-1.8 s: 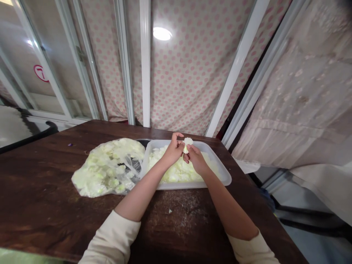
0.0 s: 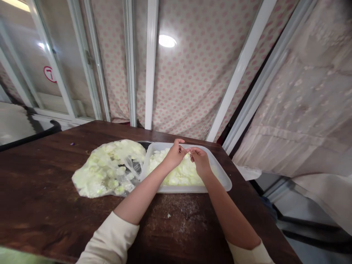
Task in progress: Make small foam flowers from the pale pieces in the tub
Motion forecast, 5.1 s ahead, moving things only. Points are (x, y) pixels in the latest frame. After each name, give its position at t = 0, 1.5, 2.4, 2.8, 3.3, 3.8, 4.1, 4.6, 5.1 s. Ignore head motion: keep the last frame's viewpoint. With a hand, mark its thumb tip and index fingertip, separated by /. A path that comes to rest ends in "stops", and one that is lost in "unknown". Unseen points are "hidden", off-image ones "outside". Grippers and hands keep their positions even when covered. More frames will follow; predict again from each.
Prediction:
left hand: (189, 149)/(185, 143) (185, 148)/(183, 152) (183, 146)/(178, 137) (189, 147)/(184, 140) (180, 144)/(177, 136) (188, 147)/(185, 151) (184, 146)/(182, 151) (187, 147)/(185, 152) (191, 147)/(188, 152)
right hand: (190, 148)/(188, 151) (187, 149)/(189, 155) (182, 151)/(184, 156) (189, 148)/(187, 153) (188, 148)/(187, 154) (188, 148)/(188, 155) (189, 147)/(189, 155) (187, 149)/(187, 154) (190, 147)/(188, 152)

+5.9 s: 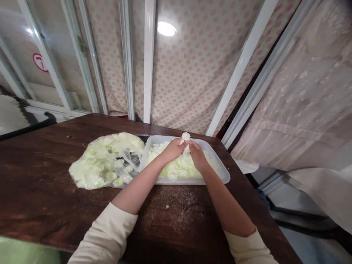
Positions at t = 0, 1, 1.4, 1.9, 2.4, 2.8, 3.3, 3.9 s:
left hand: (189, 141)/(185, 148) (187, 140)/(184, 146) (186, 140)/(183, 148) (179, 146)/(176, 143) (176, 168)/(177, 161) (170, 164)/(174, 158) (170, 164)/(175, 157) (170, 161)/(174, 154)
right hand: (188, 141)/(185, 146) (188, 141)/(187, 148) (188, 141)/(187, 149) (182, 147)/(182, 154) (177, 165)/(180, 160) (178, 165)/(181, 161) unknown

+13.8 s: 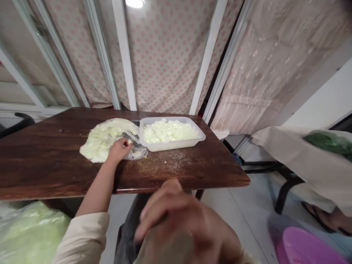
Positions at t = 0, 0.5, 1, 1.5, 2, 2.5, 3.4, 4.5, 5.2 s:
small pale yellow foam petal piece: (129, 142) (149, 135) (168, 133) stops
left hand: (131, 143)/(128, 145) (149, 138)/(146, 139) (170, 137)/(168, 136) stops
right hand: (164, 212)/(148, 198) (167, 146)/(173, 148) (172, 137)/(168, 130) (171, 139)/(166, 132) (172, 137)/(167, 132) (172, 138)/(167, 132) (171, 138)/(167, 131) (172, 136)/(168, 133) (171, 137)/(168, 130)

